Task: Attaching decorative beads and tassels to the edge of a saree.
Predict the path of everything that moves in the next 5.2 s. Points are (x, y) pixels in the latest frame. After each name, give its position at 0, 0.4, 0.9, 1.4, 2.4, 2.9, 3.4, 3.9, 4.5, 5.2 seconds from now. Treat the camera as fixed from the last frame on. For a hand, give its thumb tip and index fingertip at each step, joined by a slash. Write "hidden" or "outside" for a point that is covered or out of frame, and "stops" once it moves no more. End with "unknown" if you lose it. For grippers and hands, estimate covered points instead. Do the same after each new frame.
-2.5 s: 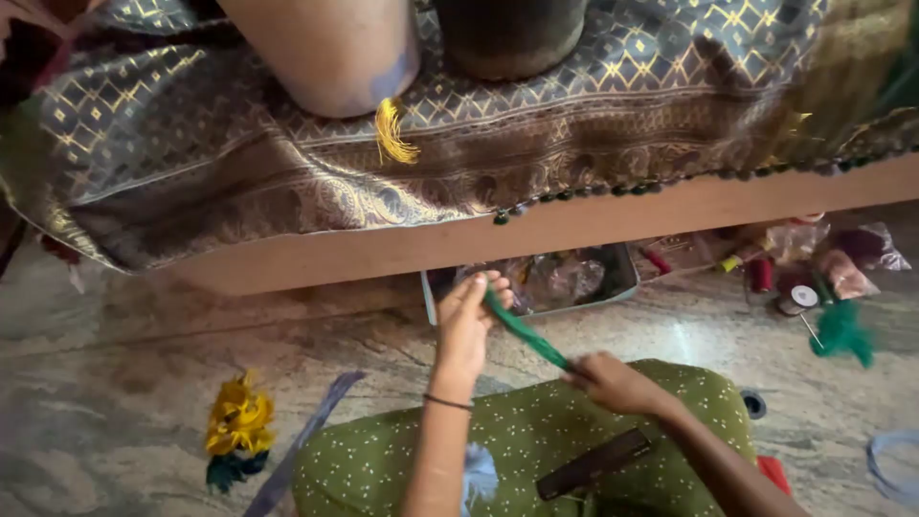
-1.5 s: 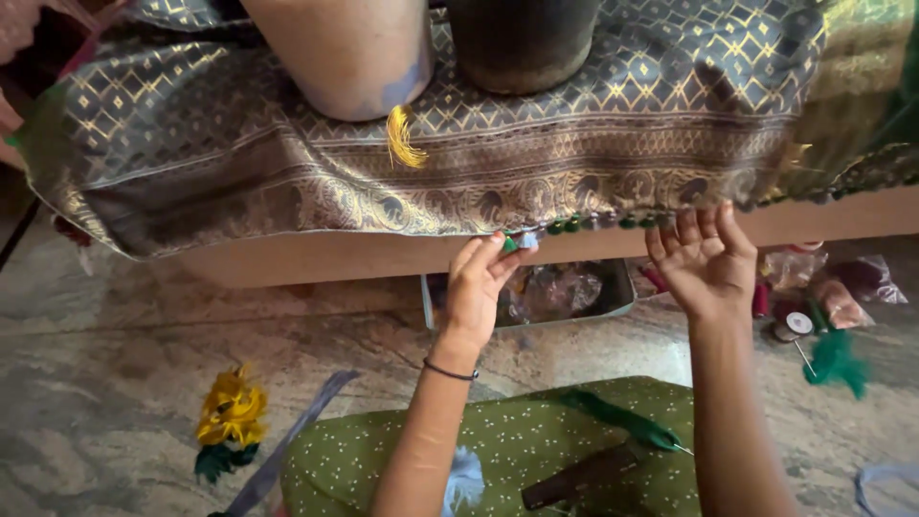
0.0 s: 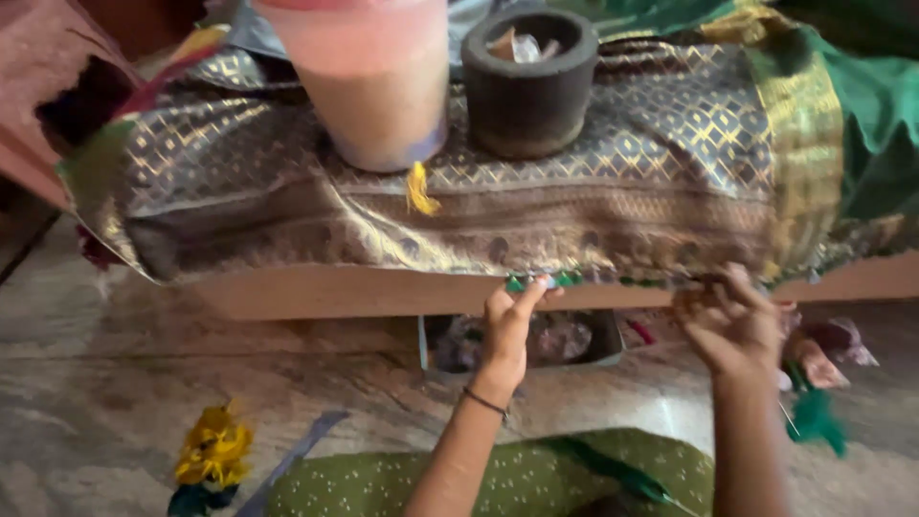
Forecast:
grey, gold and green saree: (510, 201) (519, 197) (524, 196) (522, 197) (526, 198) (528, 198) (527, 192) stops
left hand: (542, 276)/(547, 276) (552, 277)/(545, 276) (529, 283)/(551, 269) (554, 279)/(560, 282) (583, 276)/(587, 275) (599, 279)/(579, 312) (616, 276)/(623, 287) (589, 268)/(610, 266) (640, 273)/(641, 285) (647, 276)/(651, 278)
right hand: (734, 266)/(728, 262) (592, 276)/(587, 275) (607, 303)/(608, 292) (755, 259)/(734, 260) (780, 257)/(774, 263) (781, 256)/(776, 261) (781, 255)/(777, 260) (780, 253)/(776, 256) (790, 256)/(787, 266) (793, 256)/(788, 256)

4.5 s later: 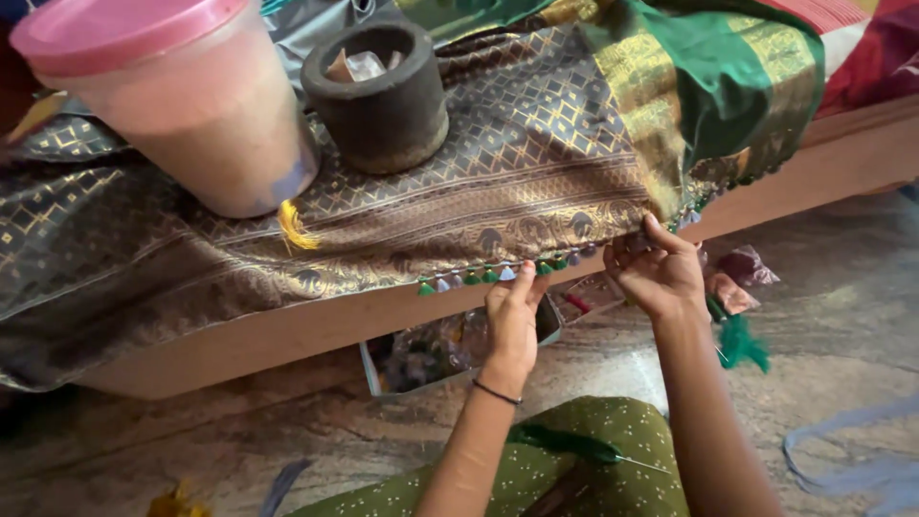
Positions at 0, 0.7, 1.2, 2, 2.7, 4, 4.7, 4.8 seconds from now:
green thread bundle with needle: (569, 442) (569, 442) (569, 442) (569, 442) (569, 408) (428, 364) stops
grey, gold and green saree: (402, 213) (400, 213) (396, 217) (399, 212) (399, 212) (381, 232) stops
left hand: (528, 267)/(532, 278) (536, 267)/(541, 268) (482, 269)/(532, 259) (316, 335)/(319, 321) (375, 315)/(368, 303) (391, 312)/(400, 320) stops
right hand: (652, 215)/(652, 226) (653, 215)/(649, 216) (662, 218)/(655, 218) (643, 364)/(640, 360) (581, 376)/(569, 370) (417, 325)/(416, 325) stops

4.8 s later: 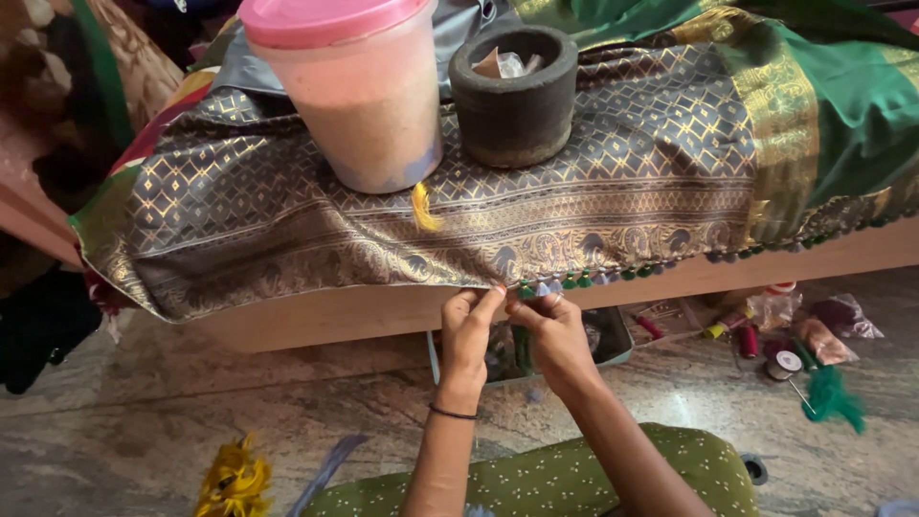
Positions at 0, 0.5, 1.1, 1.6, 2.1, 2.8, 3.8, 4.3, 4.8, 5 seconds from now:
green thread bundle with needle: (521, 346) (515, 349) (518, 295) (529, 326) (528, 298) (540, 194) (522, 332) (519, 327) (526, 322) (521, 313)
left hand: (498, 289)/(505, 294) (500, 286)/(507, 291) (524, 286)/(504, 259) (523, 277)/(532, 270) (513, 285)/(531, 274) (510, 280)/(529, 270) (513, 290)/(489, 293) (512, 311)/(500, 300) (494, 292)/(468, 276) (492, 291)/(470, 269)
right hand: (514, 306)/(510, 303) (520, 303)/(521, 293) (536, 272)/(535, 262) (530, 241)/(527, 237) (542, 209)/(539, 209) (578, 49)/(578, 47) (521, 410)/(525, 409) (509, 281)/(504, 297) (522, 296)/(510, 305) (521, 297)/(510, 304)

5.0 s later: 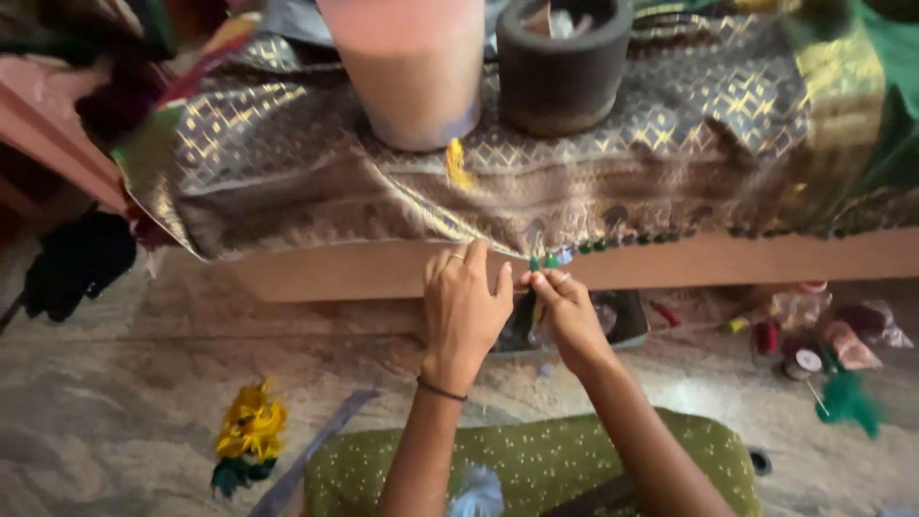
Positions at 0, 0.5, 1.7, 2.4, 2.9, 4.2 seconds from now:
dark brown comb: (592, 500) (592, 500) (592, 500) (592, 500) hidden (611, 325)
left hand: (509, 268)/(489, 244) (402, 247)/(344, 194) (536, 261)/(545, 261) (543, 272)/(541, 268) (537, 262)/(534, 269) (523, 260)/(536, 265)
right hand: (538, 279)/(526, 285) (553, 278)/(540, 285) (533, 289)/(523, 293) (540, 262)/(534, 274) (540, 280)/(528, 287) (603, 349)/(603, 302)

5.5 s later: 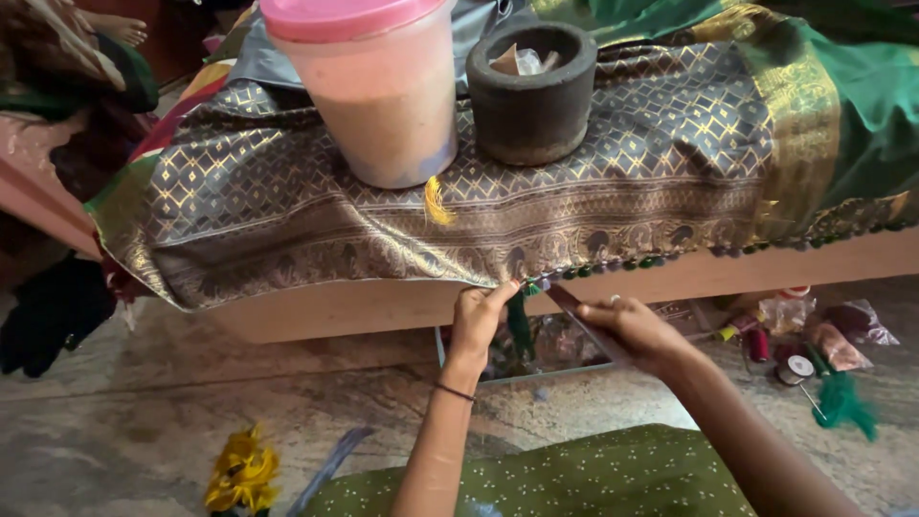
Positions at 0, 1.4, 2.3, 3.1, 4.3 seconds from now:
green thread bundle with needle: (518, 322) (526, 350) (525, 337) (528, 327) hidden
dark brown comb: (589, 322) (534, 467) stops
grey, gold and green saree: (523, 204) (522, 207) (524, 198) (531, 202) (543, 200)
left hand: (512, 284)/(501, 311) (520, 312)/(526, 308) (511, 287)/(524, 289) (523, 289)/(523, 292) (520, 302)/(518, 298)
right hand: (584, 313)/(577, 318) (538, 303)/(527, 297) (520, 307)/(508, 307) (532, 305)/(530, 294) (474, 211)/(473, 209)

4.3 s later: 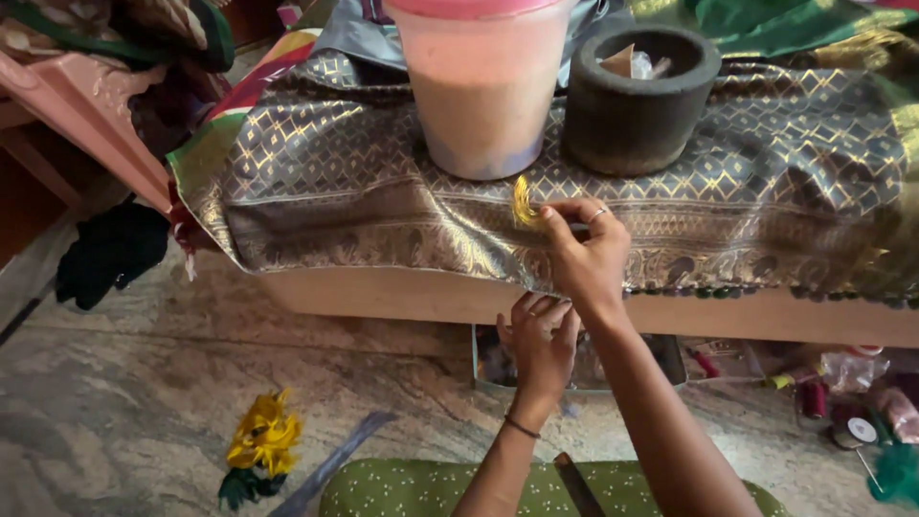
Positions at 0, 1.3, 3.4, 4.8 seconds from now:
green thread bundle with needle: hidden (572, 304) hidden (585, 337)
thin gold thread strand: (533, 214) (556, 259) hidden hidden
right hand: (548, 211)/(547, 209) (560, 216)/(560, 217) outside unknown

